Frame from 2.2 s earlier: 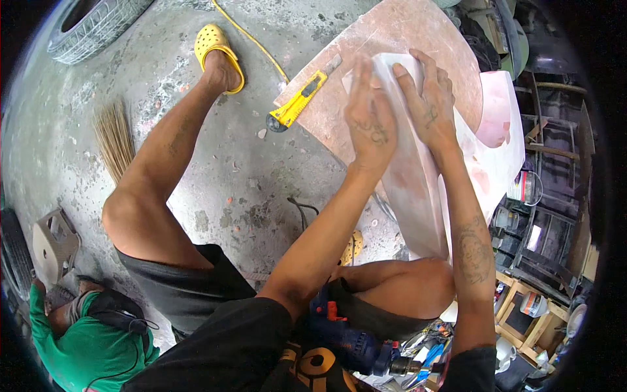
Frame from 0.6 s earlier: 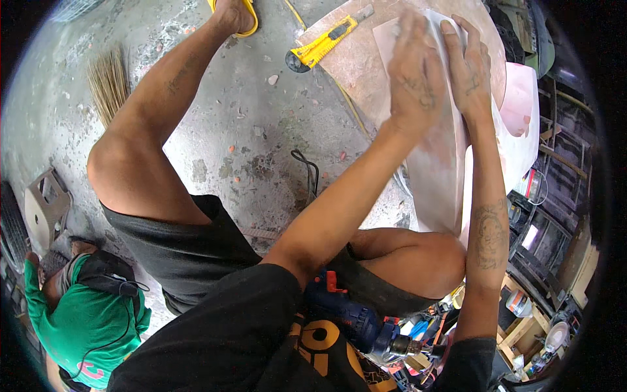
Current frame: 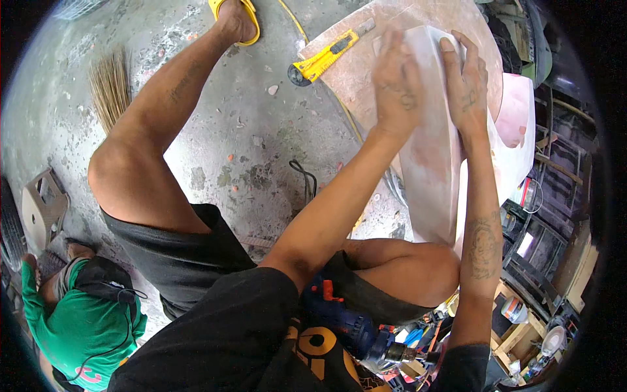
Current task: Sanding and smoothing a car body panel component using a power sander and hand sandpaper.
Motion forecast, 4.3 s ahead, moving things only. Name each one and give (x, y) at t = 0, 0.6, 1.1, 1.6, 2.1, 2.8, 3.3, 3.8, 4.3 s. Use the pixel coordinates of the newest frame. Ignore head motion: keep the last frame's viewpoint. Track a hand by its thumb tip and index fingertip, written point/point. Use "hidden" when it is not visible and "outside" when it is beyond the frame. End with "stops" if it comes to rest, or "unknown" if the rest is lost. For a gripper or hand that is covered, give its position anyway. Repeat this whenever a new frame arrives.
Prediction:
small folded sandpaper piece: hidden hidden hidden hidden hidden hidden (377, 43) (349, 49) (371, 66)
white and pink car body panel: (449, 159) (451, 160) (450, 160) (450, 159) (449, 157) (449, 156) (450, 182) (448, 188) (443, 180)
left hand: (410, 50)/(400, 29) (420, 57)/(412, 30) (427, 57)/(416, 31) (426, 55)/(414, 29) (421, 56)/(409, 29) (413, 37)/(405, 16) (376, 56)/(378, 63) (344, 56)/(345, 76) (367, 81)/(370, 66)
right hand: (442, 46)/(458, 33) (442, 48)/(459, 34) (440, 46)/(458, 34) (441, 47)/(458, 35) (443, 48)/(458, 36) (437, 47)/(456, 35) (420, 108)/(453, 72) (419, 88)/(443, 69) (440, 68)/(441, 70)

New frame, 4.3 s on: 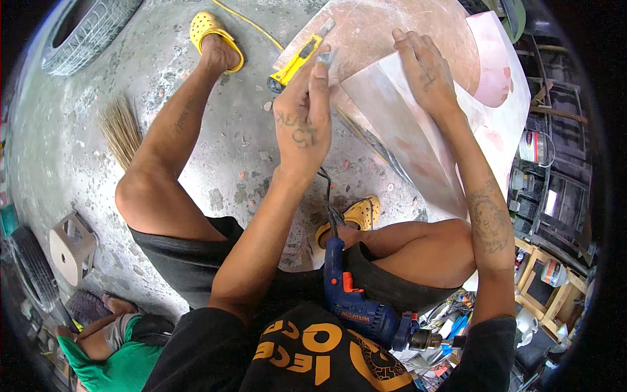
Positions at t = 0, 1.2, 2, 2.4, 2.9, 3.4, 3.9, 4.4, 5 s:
small folded sandpaper piece: (325, 58) (380, 68) (380, 71) (312, 66) (296, 72) (334, 68) (340, 71) (341, 70) (366, 76)
left hand: (323, 71)/(327, 58) (362, 79)/(386, 57) (359, 81)/(385, 58) (298, 67)/(315, 66) (314, 72)/(303, 78) (348, 63)/(339, 70) (352, 71)/(343, 57) (351, 68)/(341, 59) (358, 64)/(364, 62)
right hand: (395, 39)/(401, 43) (401, 38)/(405, 32) (397, 37)/(400, 33) (371, 60)/(377, 40) (381, 55)/(380, 51) (394, 38)/(383, 44) (393, 52)/(382, 44) (382, 56)/(376, 47) (379, 57)/(378, 50)

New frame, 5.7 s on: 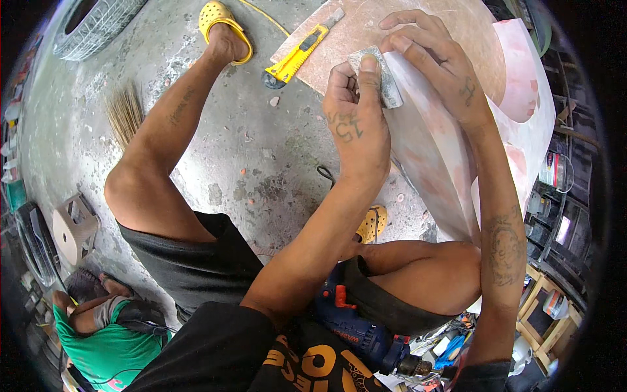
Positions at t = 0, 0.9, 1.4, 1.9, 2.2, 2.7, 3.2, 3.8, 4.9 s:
small folded sandpaper piece: (380, 76) (369, 74) (335, 58) (368, 52) (338, 62) (366, 50) (364, 50) (369, 49) (351, 54)
white and pink car body panel: (457, 152) (453, 153) (448, 148) (445, 143) (446, 148) stops
left hand: (370, 58)/(377, 61) (350, 55)/(361, 46) (352, 51)/(346, 40) (366, 66)/(371, 43) (347, 71)/(345, 50) (367, 72)/(366, 48) (380, 73)/(384, 44) (381, 72)/(385, 43) (372, 76)/(377, 47)
right hand: (399, 46)/(392, 50) (404, 40)/(394, 53) (396, 40)/(393, 35) (406, 32)/(398, 28) (409, 31)/(400, 32) (409, 24)/(396, 31) (413, 23)/(394, 23) (418, 20)/(399, 19) (428, 15)/(399, 16)

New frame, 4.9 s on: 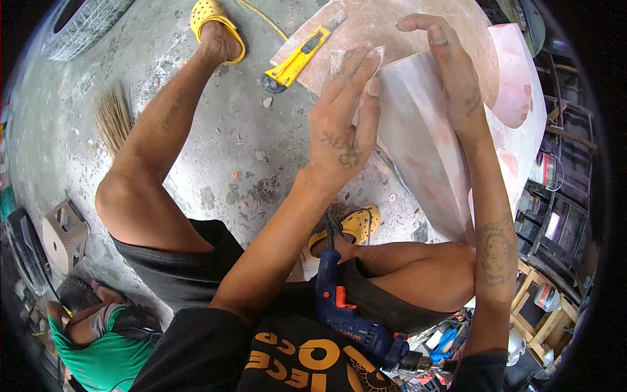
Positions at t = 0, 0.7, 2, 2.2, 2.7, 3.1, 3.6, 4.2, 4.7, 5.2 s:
small folded sandpaper piece: (357, 61) (374, 46) (328, 68) (324, 69) (301, 55) (328, 77) (284, 59) (241, 84) (347, 75) (388, 44)
white and pink car body panel: (450, 157) (453, 152) (454, 154) (450, 155) (452, 155) (452, 155) (456, 158) (460, 166) (458, 159) (463, 164)
left hand: (378, 85)/(384, 55) (390, 69)/(400, 53) (322, 73)/(338, 64) (311, 77)/(323, 65) (272, 50)/(303, 48) (316, 58)/(322, 58) (309, 51)/(288, 54) (256, 79)/(249, 82) (365, 72)/(351, 52) (407, 51)/(392, 54)
right hand: (438, 26)/(404, 23) (437, 28)/(406, 26) (414, 40)/(406, 35) (401, 43)/(400, 45) (394, 46)/(394, 48) (398, 34)/(395, 42) (389, 56)/(394, 49) (383, 42)/(383, 25) (400, 27)/(386, 9) (404, 38)/(390, 3)

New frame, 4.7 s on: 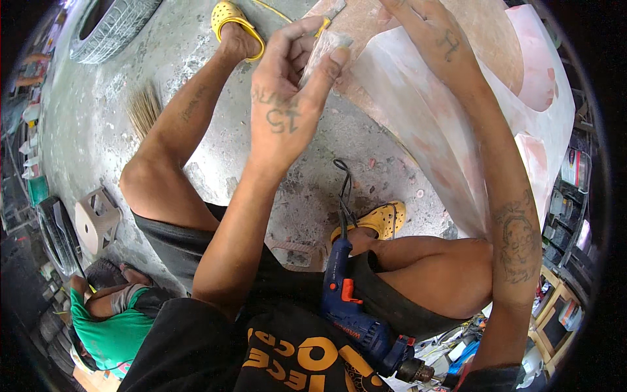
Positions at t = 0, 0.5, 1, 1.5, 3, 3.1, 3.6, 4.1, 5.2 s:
small folded sandpaper piece: (326, 55) (361, 19) (335, 2) (308, 5) (364, 137) (370, 131) (388, 139) (399, 125) (389, 143)
white and pink car body panel: (465, 137) (472, 143) (468, 132) (469, 120) (482, 197) (481, 197) (480, 198) (480, 196) (480, 201)
left hand: (339, 49)/(330, 34) (378, 22)/(371, 30) (352, 4)/(341, 9) outside (386, 151)/(374, 137) (394, 156)/(381, 140) (414, 166)/(396, 150) (417, 160)/(399, 142) (411, 170)/(392, 149)
right hand: (381, 4)/outside (389, 14)/outside outside outside/(399, 5) (441, 101)/(431, 96) (439, 104)/(428, 83) (438, 107)/(421, 74) (439, 107)/(422, 72) (436, 94)/(433, 89)

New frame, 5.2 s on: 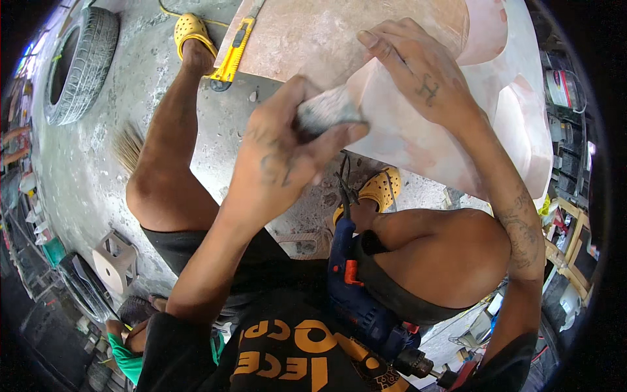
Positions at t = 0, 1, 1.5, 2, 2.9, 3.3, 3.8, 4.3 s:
small folded sandpaper piece: (328, 111) (313, 74) (334, 87) (326, 96) (349, 39) (334, 75) (329, 84) (326, 111)
left hand: (359, 131)/(335, 116) (356, 99)/(331, 92) (361, 121)/(338, 109) (360, 113)/(340, 105) (372, 68)/(344, 67) (374, 99)/(343, 97) (366, 111)/(340, 104) (361, 119)/(342, 109)
right hand: (370, 46)/(372, 43) (374, 47)/(367, 39) (380, 53)/(361, 34) (373, 52)/(368, 39) (404, 7)/(379, 10) (405, 7)/(383, 14) (395, 11)/(380, 14) (392, 14)/(378, 17)

